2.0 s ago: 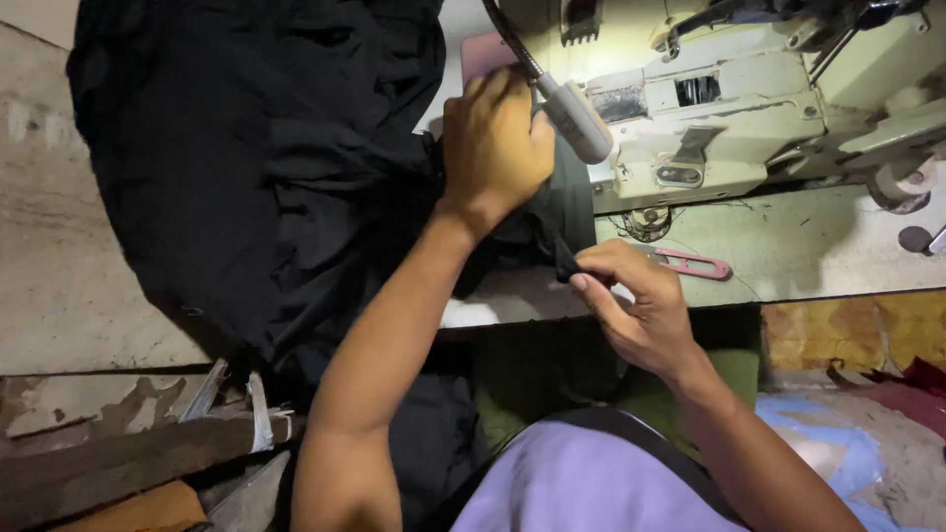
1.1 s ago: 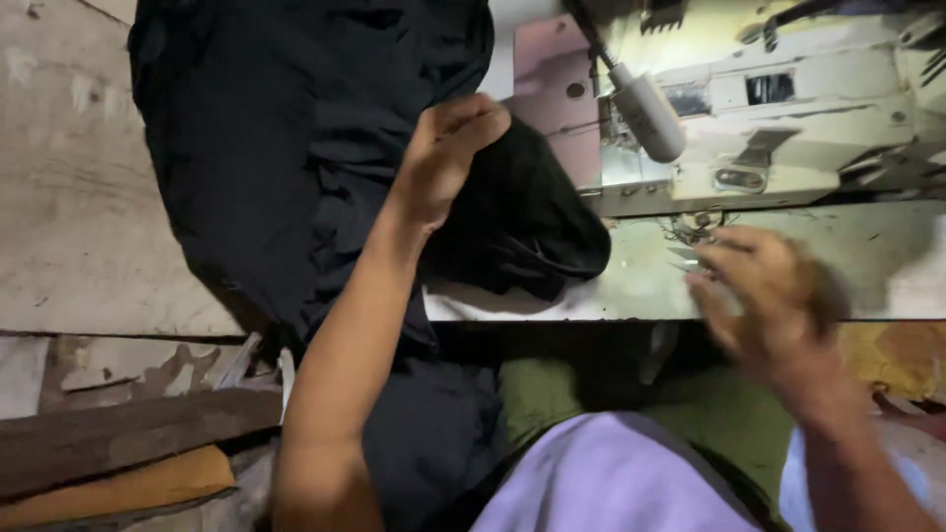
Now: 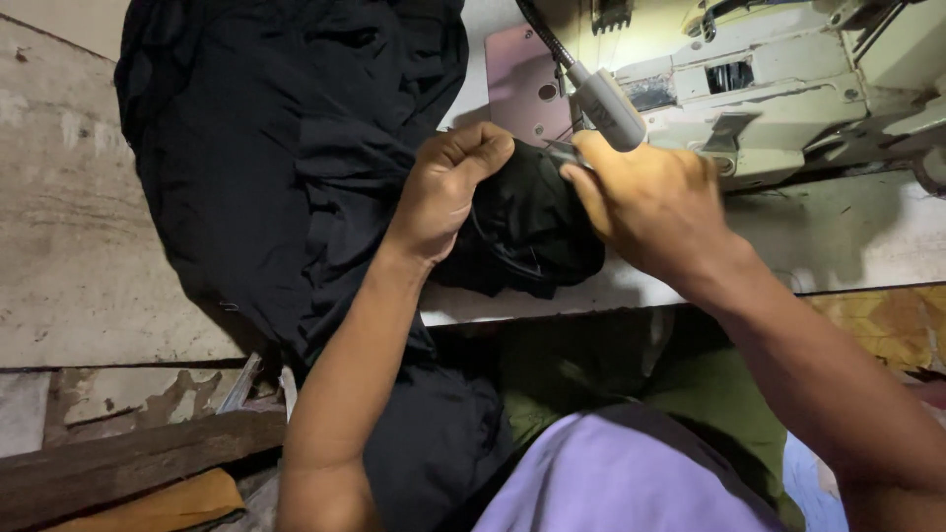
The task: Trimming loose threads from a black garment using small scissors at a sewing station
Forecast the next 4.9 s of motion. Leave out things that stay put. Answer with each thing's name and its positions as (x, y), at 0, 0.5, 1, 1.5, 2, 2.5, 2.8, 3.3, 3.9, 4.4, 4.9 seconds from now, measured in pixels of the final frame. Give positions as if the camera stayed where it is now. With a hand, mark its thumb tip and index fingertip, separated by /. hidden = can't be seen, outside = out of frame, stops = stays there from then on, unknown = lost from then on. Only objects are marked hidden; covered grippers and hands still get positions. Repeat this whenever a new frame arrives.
black garment: (333, 174) (335, 165) (336, 164) (330, 162) (335, 154) (332, 153) (331, 153) (331, 159) (331, 159) (332, 156) (338, 157)
small pink thread scissors: (573, 155) (745, 157) (735, 133) (737, 130) (658, 166) (656, 159) (659, 158) (691, 145) (715, 126) (715, 125) (668, 196)
left hand: (513, 140)/(506, 167) (552, 126)/(558, 137) (564, 109)/(571, 101) (578, 145)/(585, 114) (585, 144)/(585, 123) (589, 141)/(586, 115) (587, 139)/(583, 124) (563, 119)/(574, 108) (556, 119)/(569, 111) (552, 116)/(573, 111) (561, 126)/(579, 124)
right hand: (571, 173)/(587, 150) (619, 189)/(632, 188) (686, 130)/(698, 148) (693, 117)/(699, 137) (624, 158)/(628, 154) (622, 146)/(628, 152) (621, 155)/(626, 149) (652, 126)/(648, 130) (684, 105)/(682, 120) (685, 104)/(685, 124) (644, 176)/(643, 181)

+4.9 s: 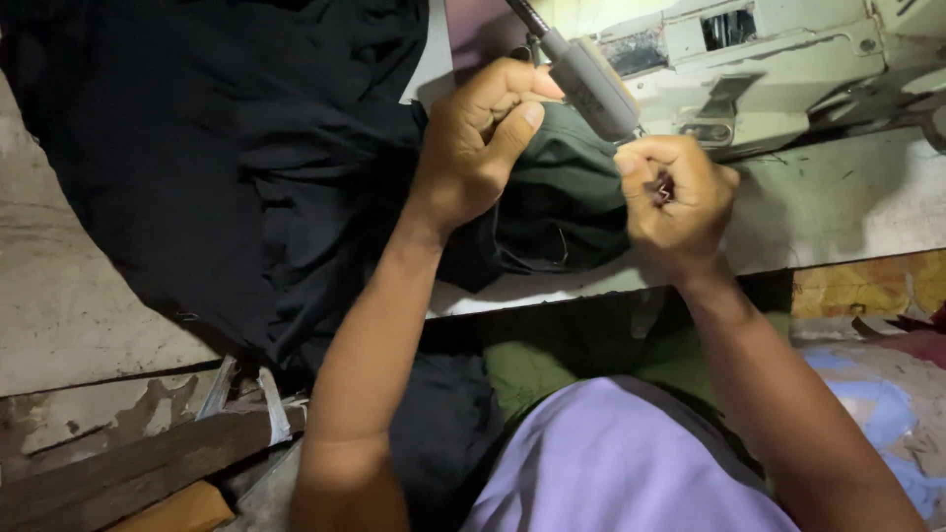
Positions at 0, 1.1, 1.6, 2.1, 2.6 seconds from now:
black garment: (270, 155) (307, 219) (285, 248) (306, 254) (309, 238)
small pink thread scissors: (659, 179) (659, 210) (650, 221) (712, 203) (725, 196)
left hand: (534, 105)/(555, 100) (574, 117)/(574, 126) (535, 182)/(521, 160) (438, 174)/(443, 172) (426, 131)/(443, 145)
right hand: (632, 155)/(630, 159) (633, 184)/(634, 186) (624, 198)/(630, 193) (697, 173)/(685, 181) (715, 167)/(699, 171)

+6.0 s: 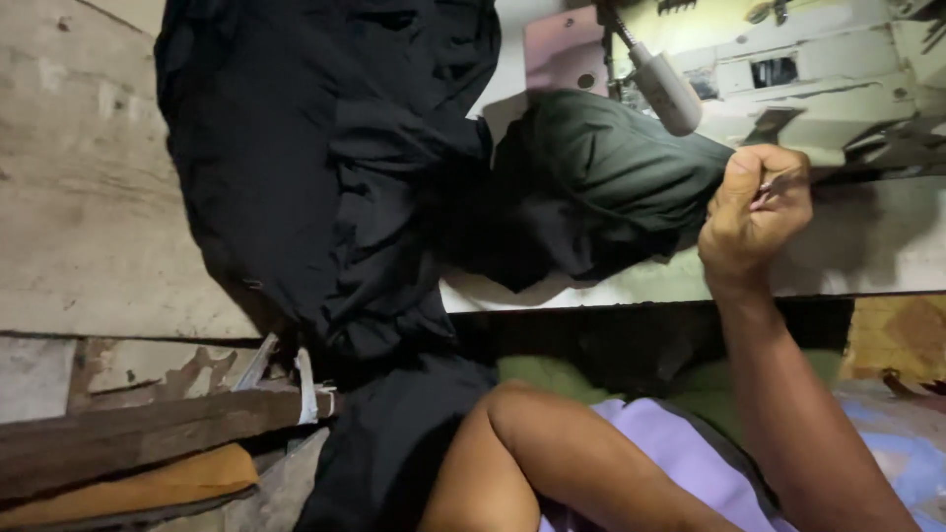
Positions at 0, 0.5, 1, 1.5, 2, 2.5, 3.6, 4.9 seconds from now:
black garment: (367, 155) (372, 147) (366, 148) (374, 146) (375, 145) (376, 143) (379, 142) (385, 141)
small pink thread scissors: (769, 189) (772, 184) (743, 146) (714, 186) (703, 171) (702, 166) (702, 175) (764, 177)
right hand: (748, 156)/(744, 165) (735, 155)/(731, 166) (698, 123)/(700, 133) (694, 175)/(701, 205) (684, 167)/(687, 192) (689, 165)/(693, 196) (668, 172)/(680, 169) (708, 155)/(713, 139)

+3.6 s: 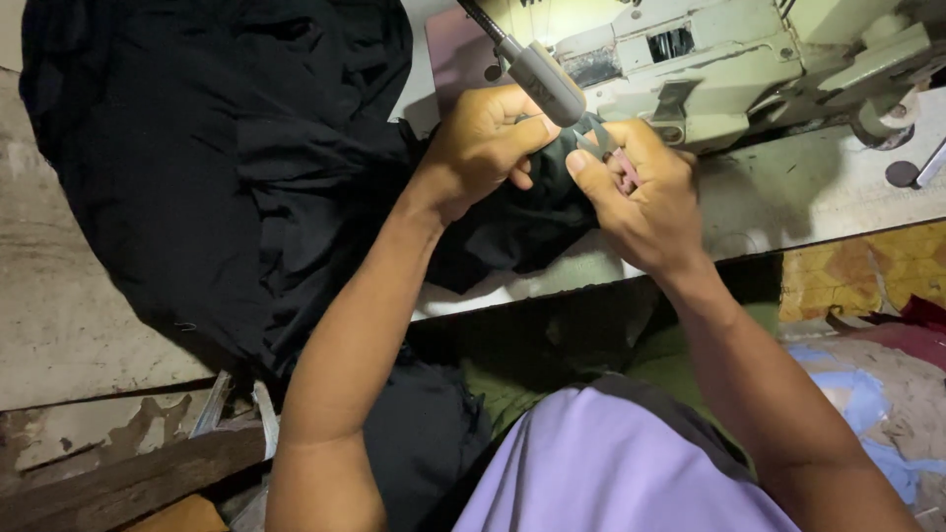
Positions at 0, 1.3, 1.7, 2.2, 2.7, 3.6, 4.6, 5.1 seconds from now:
black garment: (269, 166) (274, 165) (274, 168) (272, 169) (275, 170) (273, 188) stops
small pink thread scissors: (613, 157) (669, 153) (656, 141) (657, 144) (628, 154) (638, 155) (637, 169) (634, 172)
left hand: (555, 129)/(545, 145) (562, 130)/(556, 146) (559, 131)/(542, 147) (558, 128)/(548, 149) (559, 137)/(554, 148) (475, 236)/(474, 231) (559, 146)/(555, 151) (552, 159)/(550, 162)
right hand: (579, 158)/(592, 153) (613, 137)/(616, 120) (612, 107)/(616, 130) (613, 111)/(607, 116) (580, 135)/(590, 149) (590, 150)/(587, 128) (601, 147)/(590, 122) (602, 148)/(590, 122)

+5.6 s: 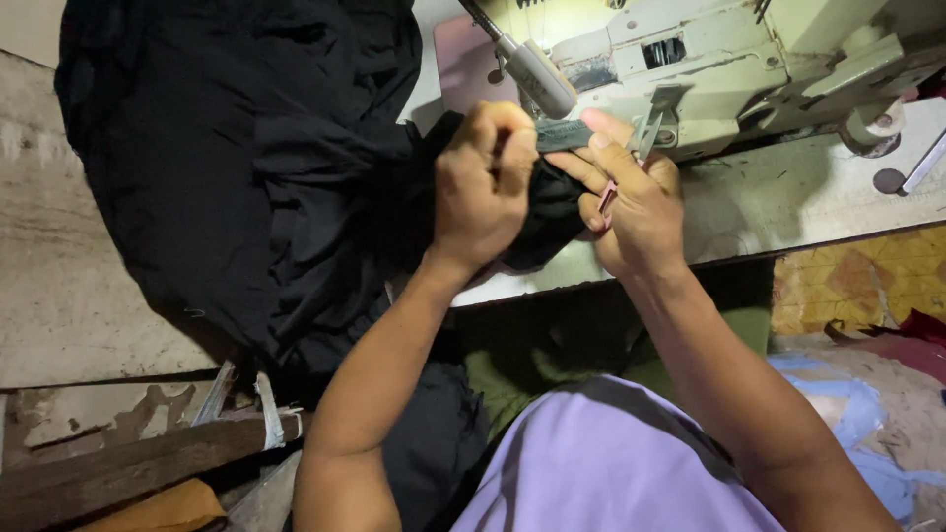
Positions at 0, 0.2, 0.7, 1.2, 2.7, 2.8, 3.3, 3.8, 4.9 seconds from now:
black garment: (290, 168) (287, 168) (287, 176) (277, 183) (277, 178) (278, 178) (283, 172) (283, 173) (280, 180)
small pink thread scissors: (627, 166) (627, 163) (662, 153) (653, 152) (608, 149) (611, 145) (632, 109) (634, 156) (563, 202)
left hand: (525, 127)/(526, 140) (465, 114)/(475, 103) (56, 150)/(89, 144) (460, 168)/(461, 138) (406, 132)/(385, 149) (413, 124)/(395, 144) (445, 99)/(437, 128) (458, 142)/(466, 142) (448, 259)/(444, 272)
right hand: (595, 139)/(585, 116) (603, 137)/(591, 114) (643, 127)/(633, 101) (633, 122)/(627, 97) (562, 129)/(575, 147) (566, 126)/(580, 145) (597, 101)/(598, 108) (613, 124)/(606, 129) (533, 209)/(532, 150)

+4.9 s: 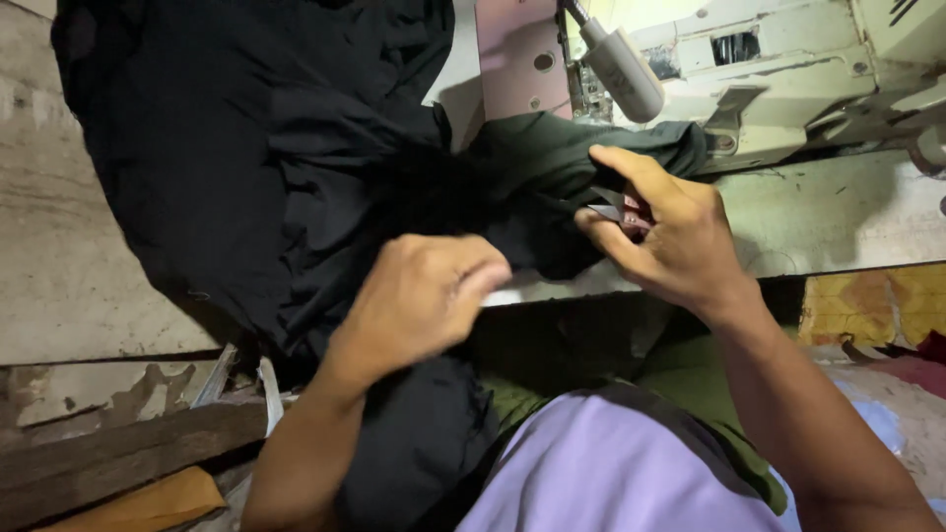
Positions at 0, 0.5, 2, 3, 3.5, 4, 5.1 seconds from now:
small pink thread scissors: (624, 211) (622, 201) (615, 263) hidden hidden (772, 229) hidden
left hand: (496, 269)/(489, 283) (537, 288)/(545, 294) (564, 393)/(578, 393) unknown
right hand: (587, 215)/(595, 150) (583, 208)/(594, 151) (603, 306)/(540, 241) (664, 301)/(690, 304) (673, 317)/(697, 305) (718, 222)/(719, 210) (714, 160)/(689, 203)

